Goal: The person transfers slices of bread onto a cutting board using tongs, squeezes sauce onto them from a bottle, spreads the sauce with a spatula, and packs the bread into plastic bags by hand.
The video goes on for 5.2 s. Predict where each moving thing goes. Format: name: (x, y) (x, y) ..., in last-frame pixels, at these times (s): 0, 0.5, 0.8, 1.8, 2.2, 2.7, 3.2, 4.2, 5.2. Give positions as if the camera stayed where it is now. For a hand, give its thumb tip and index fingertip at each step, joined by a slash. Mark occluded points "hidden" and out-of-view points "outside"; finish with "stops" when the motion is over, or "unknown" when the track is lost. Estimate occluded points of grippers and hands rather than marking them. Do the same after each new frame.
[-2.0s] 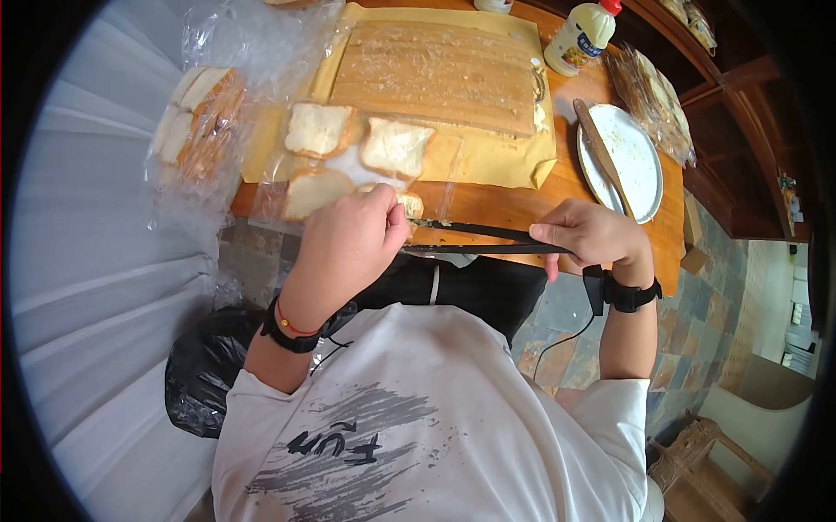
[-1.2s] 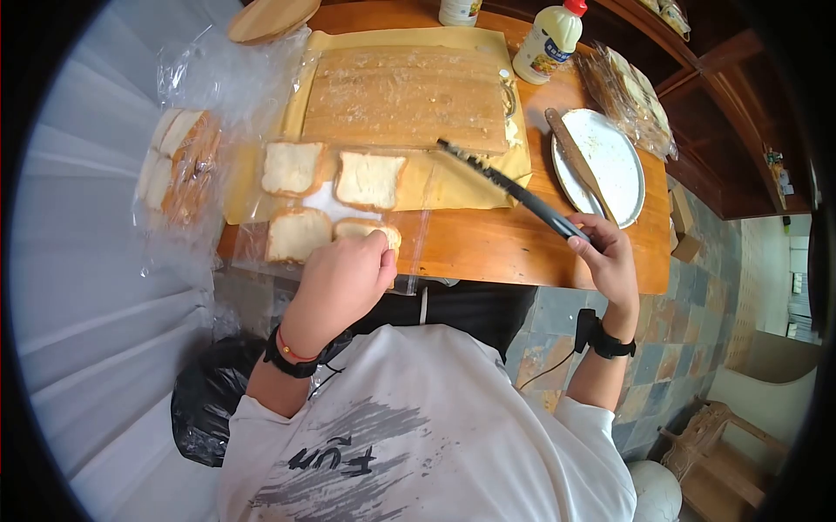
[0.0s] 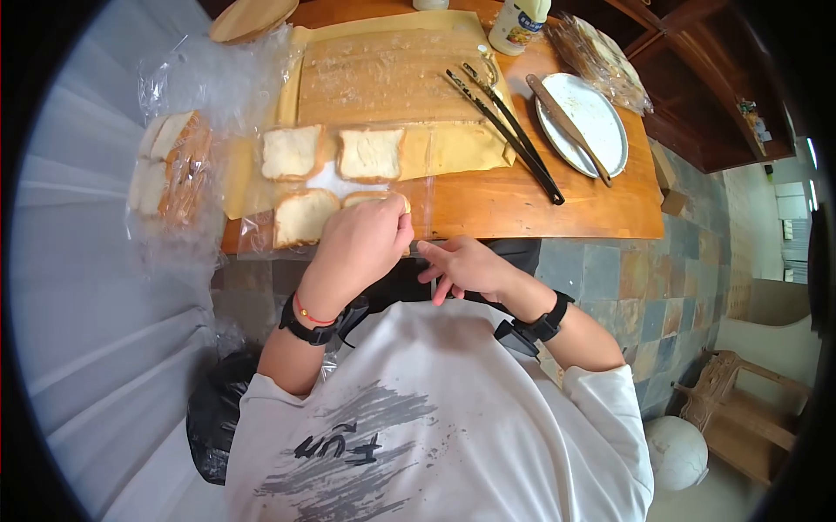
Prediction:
clear plastic bag of sandwiches: (337, 185) (329, 182) (384, 185) (465, 159) (459, 166) (459, 166) (483, 140) (512, 173) (511, 179)
left hand: (403, 219)/(389, 222) (387, 187)/(367, 190) (394, 126)/(388, 105) (460, 72)/(462, 82) (442, 73)/(447, 87) (442, 77)/(445, 92) (397, 55)/(413, 68) (353, 66)/(388, 73) (361, 69)/(392, 84)
right hand: (420, 246)/(423, 268) (428, 222)/(417, 230) (484, 184)/(468, 195) (560, 135)/(562, 150) (560, 137)/(542, 137) (557, 146)/(537, 148) (601, 138)/(577, 137) (661, 186)/(638, 173) (652, 182)/(632, 169)

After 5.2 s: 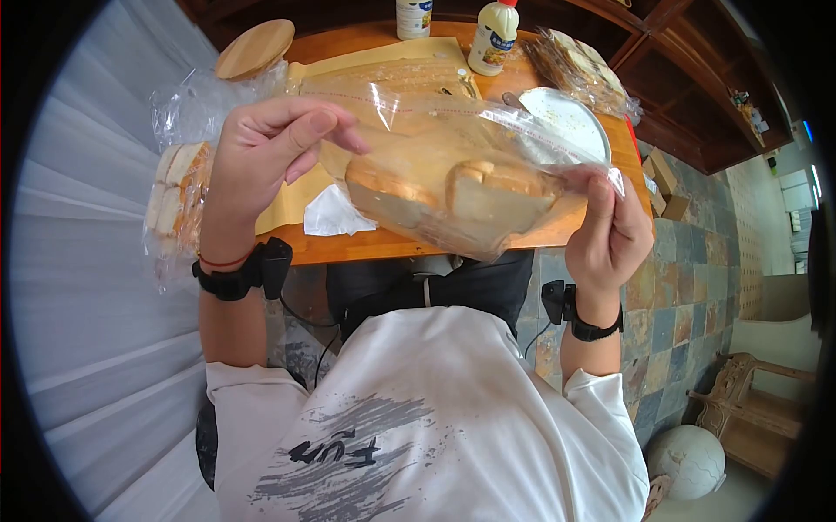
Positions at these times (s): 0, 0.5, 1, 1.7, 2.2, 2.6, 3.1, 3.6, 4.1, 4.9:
clear plastic bag of sandwiches: (447, 189) (436, 185) (371, 191) (372, 197) (377, 190) (378, 192) (367, 193) (253, 166) (135, 119) (172, 193)
left hand: (320, 114)/(347, 122) (304, 120)/(330, 124) (305, 103)/(315, 108) (315, 119)/(327, 121) (318, 103)/(330, 106) (330, 113)/(337, 96) (310, 128)/(316, 124) (142, 141)/(149, 130) (88, 145)/(93, 140) (130, 246)/(133, 243)
right hand: (593, 175)/(574, 166) (573, 148)/(550, 149) (456, 111)/(441, 130) (465, 145)/(433, 136) (463, 135)/(457, 143) (447, 140)/(464, 126) (436, 139)/(431, 143) (293, 84)/(283, 92) (122, 125)/(112, 122) (169, 281)/(155, 273)

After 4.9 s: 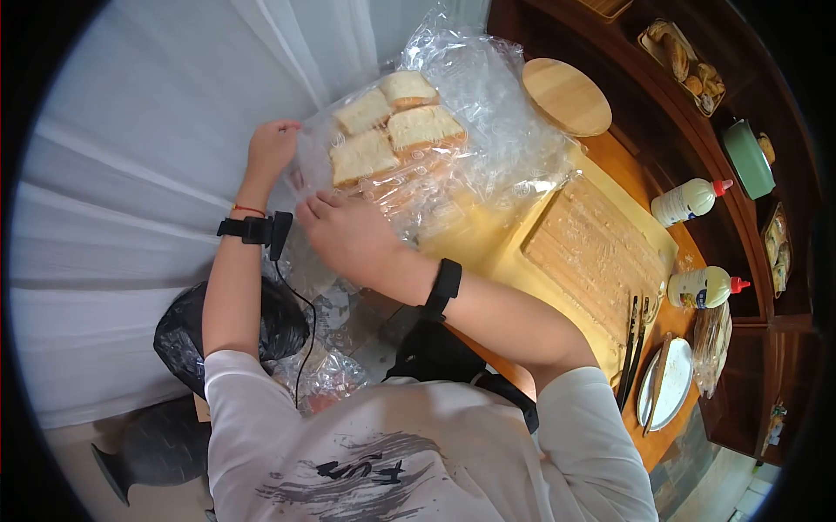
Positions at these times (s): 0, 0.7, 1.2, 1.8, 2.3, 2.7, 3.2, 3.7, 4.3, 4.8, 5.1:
clear plastic bag of sandwiches: (385, 130) (387, 125) (428, 138) stops
clear plastic bag of bread slices: (718, 342) (718, 342) (718, 342) (718, 342) (722, 345) (726, 341) (748, 335) (728, 334) (726, 344) (729, 352) (729, 358)
left hand: (291, 126)/(296, 124) (346, 166)/(338, 145) (379, 209)/(384, 193) (591, 307)/(589, 303) (649, 320)/(641, 326) (643, 300)/(633, 307) (634, 292)/(625, 299) (625, 295)/(616, 302) (645, 322)/(635, 327) (638, 328)/(626, 334) (653, 340)/(644, 345)
right hand: (324, 233)/(313, 207) (434, 261)/(437, 261) (659, 347)/(656, 344) (678, 431)/(675, 430) (711, 357)/(712, 357) (723, 354)/(718, 356) (766, 350)/(760, 347) (745, 370)/(746, 362) (718, 360)/(721, 349) (716, 375)/(717, 370) (705, 400)/(704, 396)

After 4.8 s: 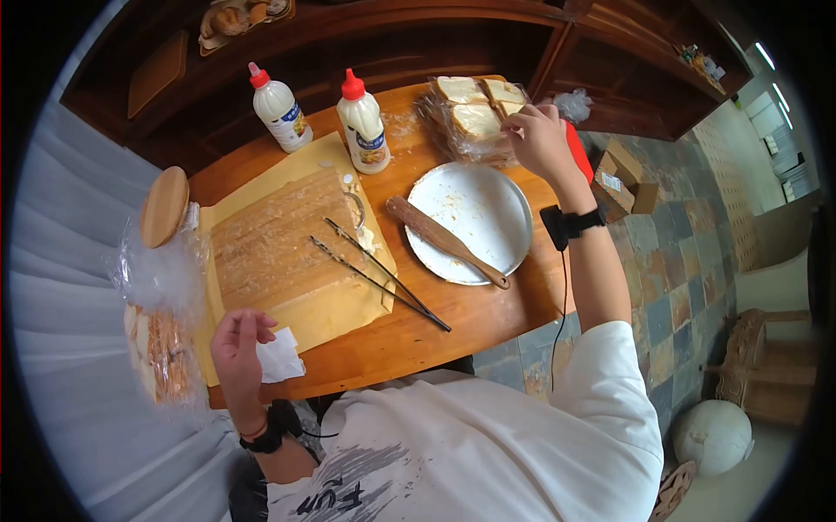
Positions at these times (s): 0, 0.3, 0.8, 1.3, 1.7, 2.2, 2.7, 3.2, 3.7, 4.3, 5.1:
black tongs: (383, 277) (383, 277) (383, 277) (383, 277) (383, 277) (383, 277) (383, 277) (383, 277) (383, 277) (375, 261) (379, 240)
clear plastic bag of bread slices: (486, 106) (493, 110) (492, 111) (496, 109) (496, 110) (505, 112) (495, 112) stops
left hand: (246, 312)/(260, 318) (270, 297)/(281, 302) (387, 228)/(387, 236) (484, 155)/(479, 148) (491, 129)/(487, 131) (496, 110)/(491, 113) (473, 143)/(468, 144) (176, 246)/(194, 270) (183, 340)/(189, 341) (194, 328)/(196, 330) (196, 327)/(202, 333)
right hand: (513, 136)/(508, 132) (531, 172)/(526, 170) (551, 166)/(555, 162) (551, 163)/(551, 161) (565, 148)/(564, 142) (585, 135)/(588, 138) (587, 174)/(590, 183) (566, 235)/(561, 242) (476, 280)/(477, 280) (394, 305)/(399, 283) (404, 275)/(407, 256)

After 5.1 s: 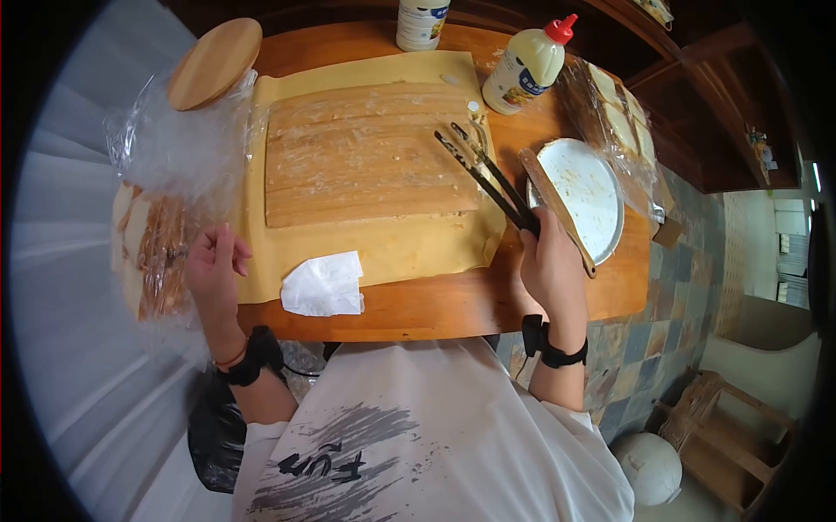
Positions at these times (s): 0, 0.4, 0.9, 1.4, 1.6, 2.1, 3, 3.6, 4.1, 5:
black tongs: (494, 185) (487, 179) (472, 216) (486, 194) (465, 209) (493, 204) (498, 210) (621, 225) (632, 258) (615, 245)
left hand: (226, 228)/(233, 237) (227, 229)/(232, 236) (229, 215)/(234, 224) (222, 222)/(227, 225) (212, 223)/(221, 224) (217, 230)/(229, 233) (243, 229)/(246, 232) (329, 183)/(333, 185) (636, 221)/(619, 223) (651, 173)/(644, 167)
right hand: (527, 236)/(535, 217) (522, 226)/(526, 204) (515, 261)/(513, 236) (523, 243)/(524, 220) (509, 255)/(508, 230) (528, 260)/(528, 236) (533, 263)/(535, 239) (625, 285)/(633, 270) (639, 311)/(645, 298) (630, 295)/(626, 281)

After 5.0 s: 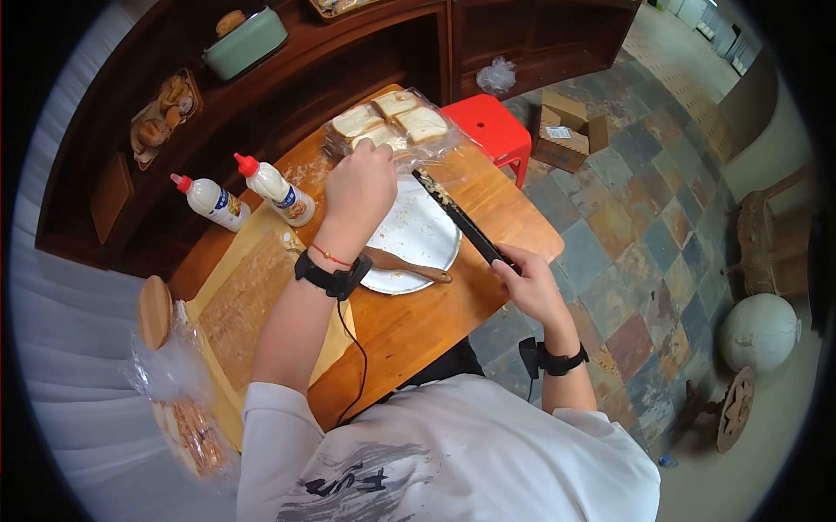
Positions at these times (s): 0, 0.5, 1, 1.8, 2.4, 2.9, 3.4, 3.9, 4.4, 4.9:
black tongs: (466, 227) (448, 220) (443, 215) (426, 205) (439, 207) (451, 218) (460, 218) (497, 237) (529, 244) (395, 269)
clear plastic bag of bread slices: (389, 124) (389, 122) (388, 123) (385, 122) (385, 123) (392, 126) (394, 124) (397, 124) (372, 138) (276, 208)
slice of white bread: (380, 137) (380, 137) (380, 137) (380, 137) (386, 143) (394, 149) (404, 148) (444, 163) (479, 156) (334, 196)
left hand: (390, 163)/(384, 166) (380, 155)/(377, 157) (382, 160)/(378, 161) (381, 165)/(377, 166) (388, 181)/(371, 164) (373, 155)/(361, 175) (359, 139)/(360, 151) (349, 131)/(350, 141) (358, 174)/(360, 184) (198, 294)/(207, 293)
right hand: (495, 264)/(490, 252) (461, 231)/(451, 243) (457, 229)/(446, 239) (437, 218)/(428, 222) (454, 218)/(441, 221) (469, 230)/(454, 236) (479, 235)/(463, 238) (519, 260)/(501, 261) (548, 276)/(529, 270) (428, 306)/(414, 299)

